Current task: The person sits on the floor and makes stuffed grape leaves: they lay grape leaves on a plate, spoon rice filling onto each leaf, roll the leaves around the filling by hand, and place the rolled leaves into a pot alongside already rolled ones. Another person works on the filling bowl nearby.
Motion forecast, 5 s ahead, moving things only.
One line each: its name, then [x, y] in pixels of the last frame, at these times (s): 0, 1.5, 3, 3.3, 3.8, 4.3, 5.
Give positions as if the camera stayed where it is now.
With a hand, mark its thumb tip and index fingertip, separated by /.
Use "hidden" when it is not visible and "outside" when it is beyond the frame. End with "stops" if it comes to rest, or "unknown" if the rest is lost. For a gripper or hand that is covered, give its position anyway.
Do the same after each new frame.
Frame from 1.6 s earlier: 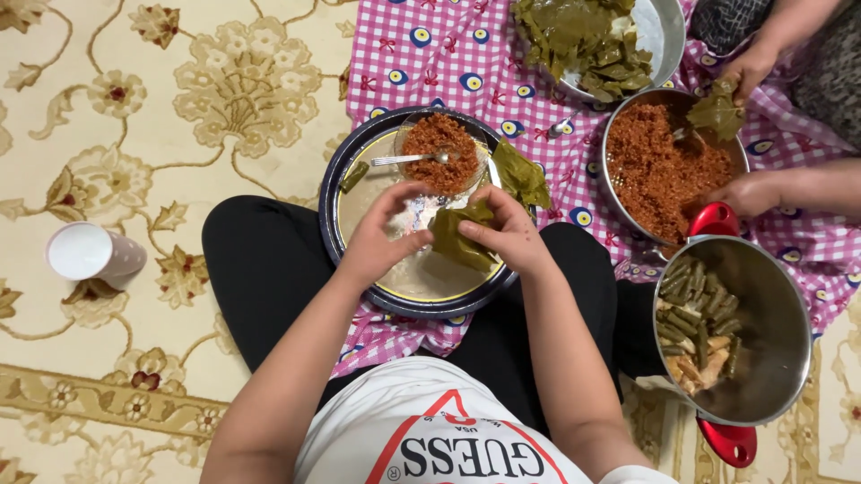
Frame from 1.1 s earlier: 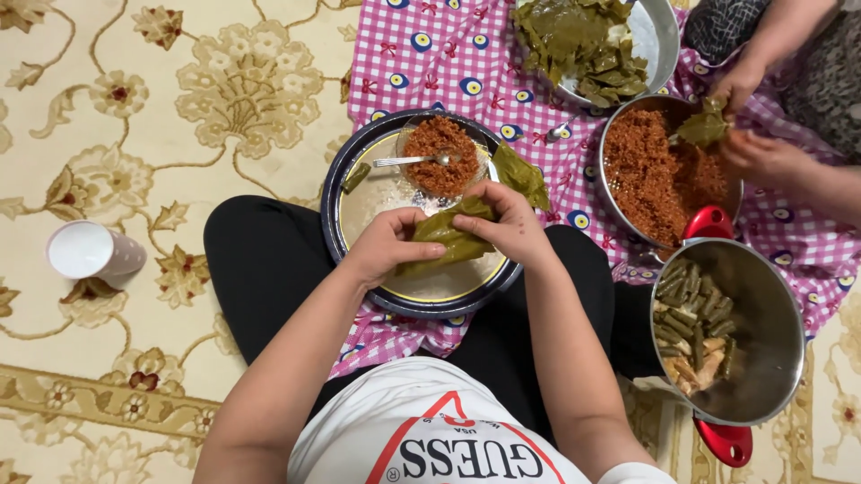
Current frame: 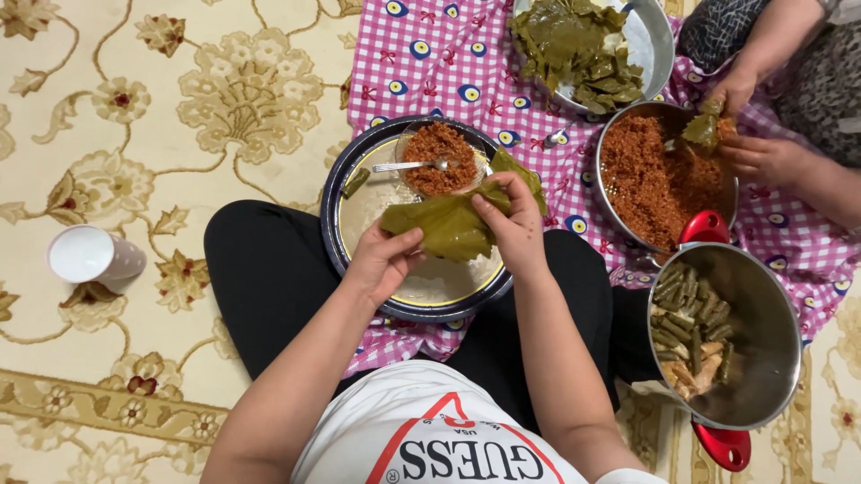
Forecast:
green grape leaf: [444, 225] [439, 248] [393, 235] [373, 229] [420, 239] [428, 232] [426, 247]
torn grape leaf piece: hidden hidden [447, 241] [490, 215] [487, 205] stops
left hand: [415, 232]/[410, 213] [435, 245]/[430, 242] [388, 212]/[393, 206] [366, 193]/[367, 190] [415, 242]/[412, 212] [413, 246]/[411, 237] [417, 258]/[411, 245]
right hand: [477, 198]/[486, 185] [442, 245]/[444, 237] [465, 231]/[466, 229] [494, 209]/[513, 190] [438, 237]/[442, 227] [443, 239]/[442, 229] [438, 250]/[435, 241]

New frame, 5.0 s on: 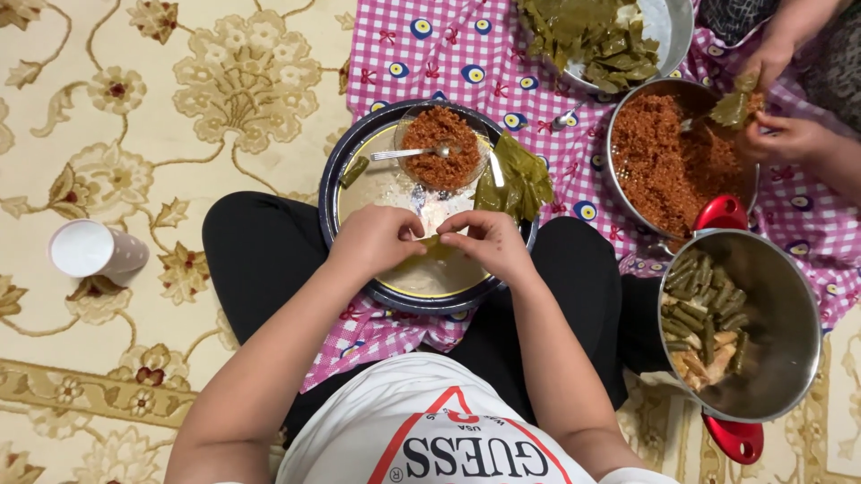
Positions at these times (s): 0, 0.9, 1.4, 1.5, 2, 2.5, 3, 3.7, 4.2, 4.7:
green grape leaf: [428, 242] [416, 233] [419, 237] [424, 241] [417, 231] [417, 231] [417, 231] [417, 231] [394, 230] [400, 229]
small metal spoon: [410, 152] [410, 152] [410, 152] [410, 152] [412, 157] [435, 166] [411, 164] [371, 220] [374, 222] [381, 222]
left hand: [422, 251]/[417, 237] [390, 249]/[394, 249] [412, 244]/[408, 238] [421, 229]/[423, 223] [398, 167]/[378, 155] [428, 188]/[428, 174] [385, 170]/[396, 168] [344, 214]/[351, 215] [352, 219]/[360, 217] [360, 216]/[367, 216]
right hand: [444, 243]/[441, 233] [441, 265]/[439, 258] [435, 272]/[436, 258] [430, 270]/[430, 253] [448, 225]/[454, 210] [442, 195]/[466, 167] [443, 192]/[460, 158] [417, 252]/[416, 218] [409, 262]/[412, 228] [408, 264]/[408, 229]

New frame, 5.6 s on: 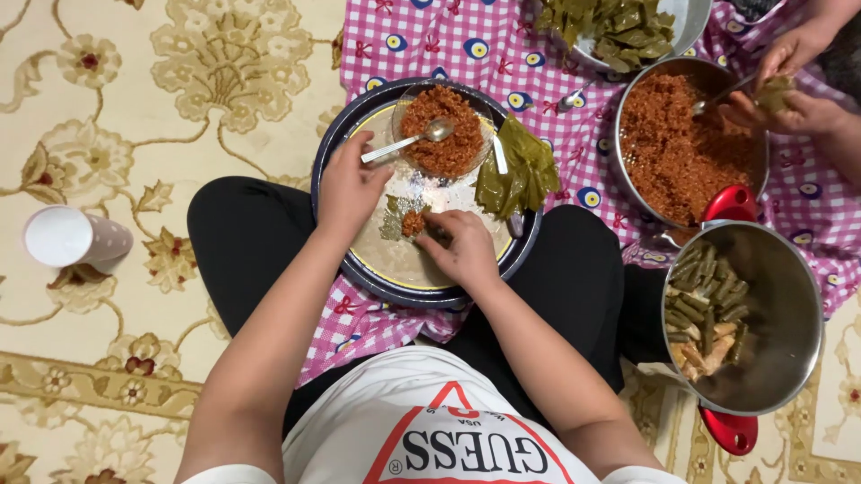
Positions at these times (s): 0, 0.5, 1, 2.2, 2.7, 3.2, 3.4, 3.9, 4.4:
green grape leaf: [406, 222] [421, 227] [420, 227] [426, 221] [421, 230] [408, 228] [409, 226] [407, 218] [403, 218]
left hand: [389, 170]/[372, 138] [401, 238]/[415, 210] [404, 230]/[410, 221] [417, 222]/[418, 220] [417, 220]/[416, 221] [385, 211]/[396, 208] [379, 216]/[385, 215] [380, 224]/[385, 222] [387, 221]/[387, 218]
right hand: [421, 238]/[427, 217] [413, 241]/[425, 217] [419, 240]/[427, 228] [422, 227]/[428, 220] [425, 230]/[433, 226] [429, 245]/[440, 234] [433, 243]/[439, 236] [433, 225]/[440, 223] [428, 221]/[429, 199]

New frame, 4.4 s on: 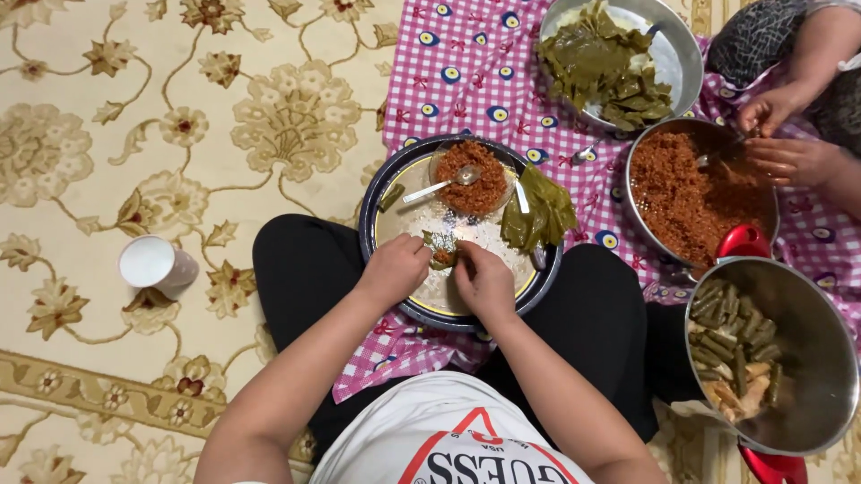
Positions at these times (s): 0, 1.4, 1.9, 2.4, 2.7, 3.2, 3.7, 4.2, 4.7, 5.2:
green grape leaf: [441, 251] [450, 257] [449, 256] [451, 259] [450, 256] [447, 259] [447, 258] [456, 259] stops
left hand: [422, 264]/[421, 262] [440, 264]/[450, 258] [444, 259]/[444, 257] [444, 260]/[443, 253] [443, 262]/[444, 258] [441, 266]/[447, 259] [428, 258]/[434, 255] [447, 258]/[446, 257] [444, 272]/[454, 256] [439, 274]/[446, 262]
right hand: [460, 263]/[460, 243] [453, 263]/[455, 260] [454, 263]/[458, 260] [448, 272]/[451, 262] [450, 273]/[451, 261] [453, 276]/[450, 258] [457, 277]/[450, 258] [453, 276]/[451, 262] [455, 269]/[461, 258] [470, 275]/[472, 260]

